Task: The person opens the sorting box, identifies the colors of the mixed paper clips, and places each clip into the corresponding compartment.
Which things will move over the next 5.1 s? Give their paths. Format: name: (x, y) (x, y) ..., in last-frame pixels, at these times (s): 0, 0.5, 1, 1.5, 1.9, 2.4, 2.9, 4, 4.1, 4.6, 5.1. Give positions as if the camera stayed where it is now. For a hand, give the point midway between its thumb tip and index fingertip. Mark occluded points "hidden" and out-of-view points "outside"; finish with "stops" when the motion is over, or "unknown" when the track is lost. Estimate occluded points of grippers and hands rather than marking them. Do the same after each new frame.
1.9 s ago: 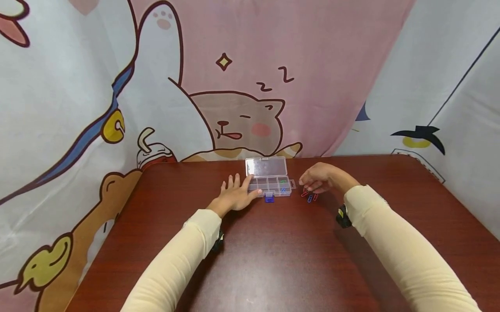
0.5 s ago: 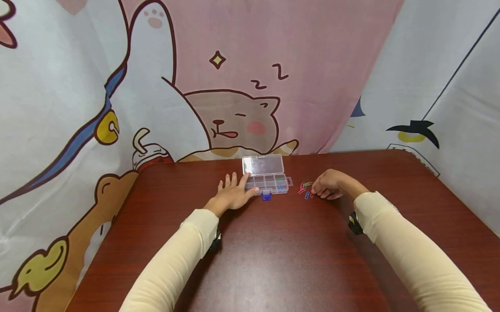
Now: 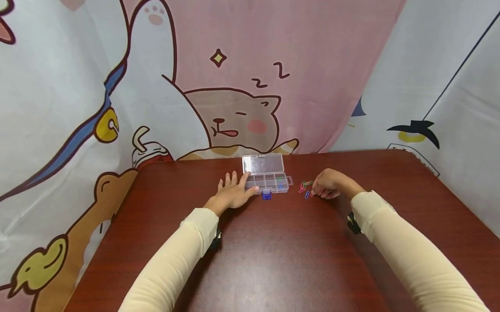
red paper clip: (312, 194) (311, 193) (309, 191) (302, 181) (289, 179) (277, 178) (276, 178) (274, 188) stops
right hand: (318, 193) (319, 192) (320, 191) (311, 182) (298, 179) (284, 179) (283, 178) (297, 177) (300, 178) (308, 187) (307, 191)

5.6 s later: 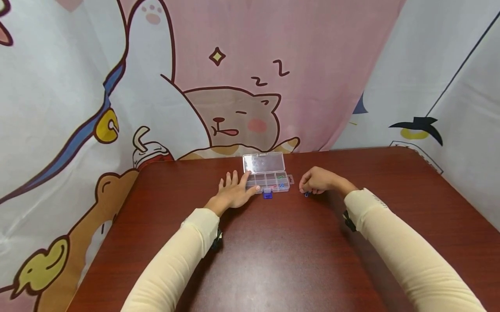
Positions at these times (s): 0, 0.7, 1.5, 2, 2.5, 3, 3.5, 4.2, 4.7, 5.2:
red paper clip: (302, 191) (302, 190) (297, 182) (284, 173) (277, 173) (272, 176) (275, 181) (274, 186) hidden hidden
right hand: (307, 191) (309, 191) (304, 184) (289, 174) (283, 174) (278, 178) (281, 175) (295, 171) (310, 172) (318, 179)

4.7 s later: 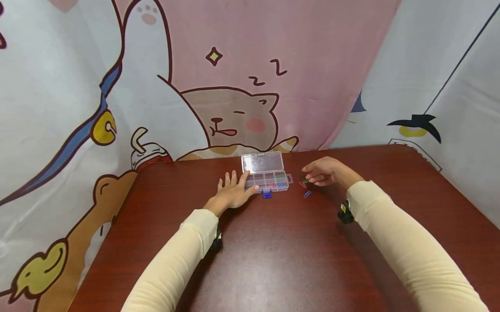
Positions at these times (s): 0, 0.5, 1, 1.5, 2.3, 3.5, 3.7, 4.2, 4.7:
green paper clip: hidden (312, 181) (311, 182) (310, 181) (292, 171) (280, 177) (280, 177) (280, 177) hidden
right hand: (309, 171) (317, 179) (316, 183) (317, 184) (300, 175) (291, 173) (292, 172) (299, 169) (310, 172)

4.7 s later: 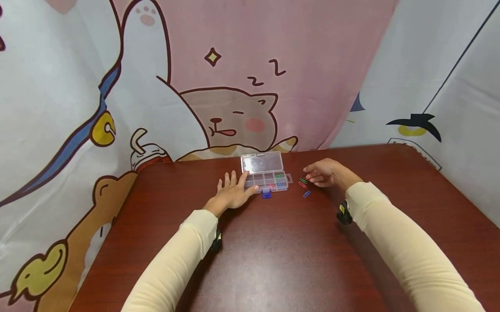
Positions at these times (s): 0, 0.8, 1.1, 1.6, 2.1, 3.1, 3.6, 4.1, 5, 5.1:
red paper clip: (307, 180) (307, 180) (307, 180) (307, 180) (308, 181) (308, 180) (304, 174) (288, 170) (273, 177) (273, 178)
right hand: (310, 172) (313, 178) (313, 179) (313, 180) (313, 181) (314, 180) (311, 177) (295, 174) (278, 178) (278, 178)

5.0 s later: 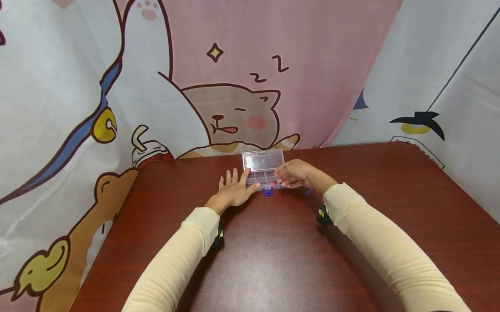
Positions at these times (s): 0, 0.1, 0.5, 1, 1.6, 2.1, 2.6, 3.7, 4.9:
green paper clip: (305, 179) (305, 179) (305, 179) (305, 179) (305, 179) (305, 179) (306, 179) (291, 168) (283, 174)
right hand: (281, 176) (280, 176) (281, 177) (281, 176) (300, 167) (313, 179) (315, 182) (298, 169) (292, 172)

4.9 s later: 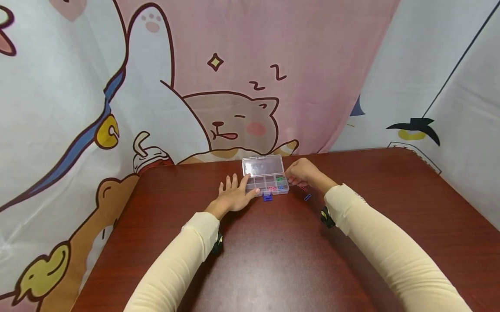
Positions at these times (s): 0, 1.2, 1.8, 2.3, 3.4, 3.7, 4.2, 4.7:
red paper clip: (303, 188) (303, 188) (303, 187) (302, 187) (280, 177) (276, 183) stops
right hand: (291, 177) (307, 182) (310, 190) (310, 190) (286, 178) (283, 181) stops

